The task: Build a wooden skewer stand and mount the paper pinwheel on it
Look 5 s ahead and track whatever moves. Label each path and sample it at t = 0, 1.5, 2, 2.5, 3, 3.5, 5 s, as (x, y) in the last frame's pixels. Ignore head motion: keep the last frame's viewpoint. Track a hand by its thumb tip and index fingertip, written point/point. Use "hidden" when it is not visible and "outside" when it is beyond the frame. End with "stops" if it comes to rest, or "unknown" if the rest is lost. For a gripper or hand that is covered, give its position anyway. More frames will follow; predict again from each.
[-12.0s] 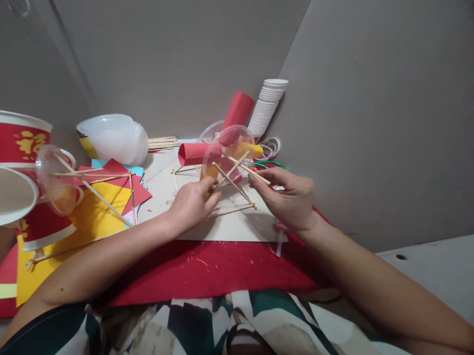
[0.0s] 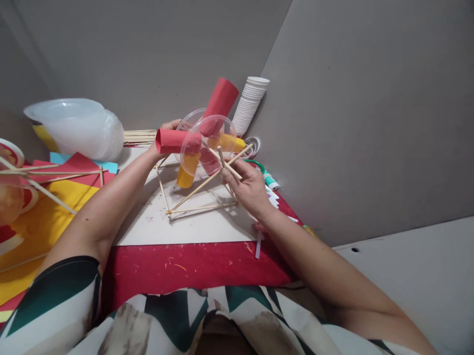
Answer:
red and yellow paper pinwheel on axle: (205, 141) (181, 107) (177, 110) (183, 116) (173, 113) (180, 114) (182, 116)
wooden skewer stand: (199, 189) (180, 152) (179, 148) (176, 149) (175, 150) (178, 150) (177, 153)
right hand: (217, 172)/(213, 163) (197, 117)/(196, 111) (191, 118)/(192, 114) (192, 122)/(193, 123) (192, 120)/(194, 127) (202, 120)/(202, 124) (199, 123)/(199, 127)

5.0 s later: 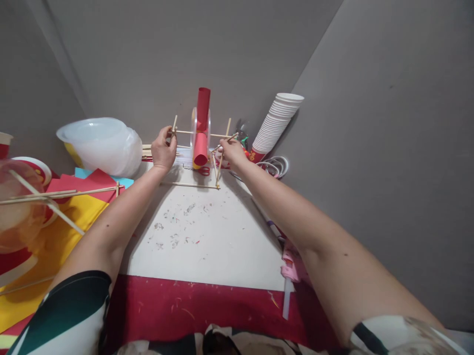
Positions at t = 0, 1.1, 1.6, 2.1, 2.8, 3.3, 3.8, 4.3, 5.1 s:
red and yellow paper pinwheel on axle: (201, 133) (214, 127) (233, 126) (223, 157) (227, 166) (230, 166) (228, 166) (220, 164) (219, 170)
wooden skewer stand: (194, 170) (199, 169) (209, 181) (208, 208) (207, 211) (207, 212) (205, 214) (203, 215) (203, 218)
left hand: (173, 137)/(174, 129) (185, 134)/(187, 135) (190, 134)/(190, 140) (187, 162)/(184, 170) (189, 167)/(188, 171) (189, 169)/(187, 168) (188, 169)/(187, 167) (186, 170)/(187, 171) (188, 167)/(186, 172)

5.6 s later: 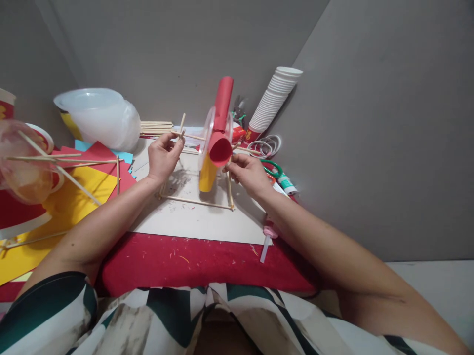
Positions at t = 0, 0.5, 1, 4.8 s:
left hand: (183, 139)/(181, 140) (179, 147)/(169, 146) (196, 148)/(194, 139) (191, 144)/(190, 149)
right hand: (224, 164)/(226, 167) (225, 164)/(230, 166) (223, 163)/(227, 166) (227, 185)/(235, 188)

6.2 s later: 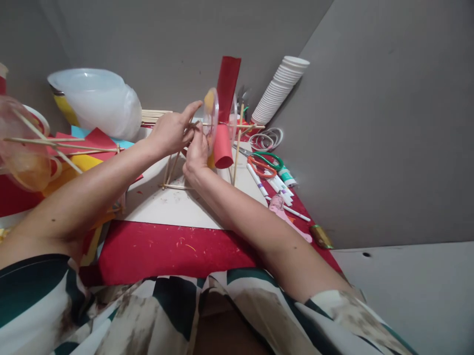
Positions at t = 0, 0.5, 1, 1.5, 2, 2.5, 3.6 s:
red and yellow paper pinwheel on axle: (221, 122) (223, 117) (223, 117) (221, 117) (224, 128) (222, 133) (217, 127)
left hand: (189, 130)/(198, 105) (173, 126)/(177, 105) (178, 143)/(173, 130) (179, 143)/(178, 137) (181, 139)/(184, 133) (188, 140)/(183, 129) (194, 130)/(188, 119)
right hand: (199, 123)/(189, 126) (198, 124)/(193, 126) (197, 125)/(195, 127) (196, 125)/(194, 127) (194, 131)/(188, 132) (187, 141)/(178, 143) unknown

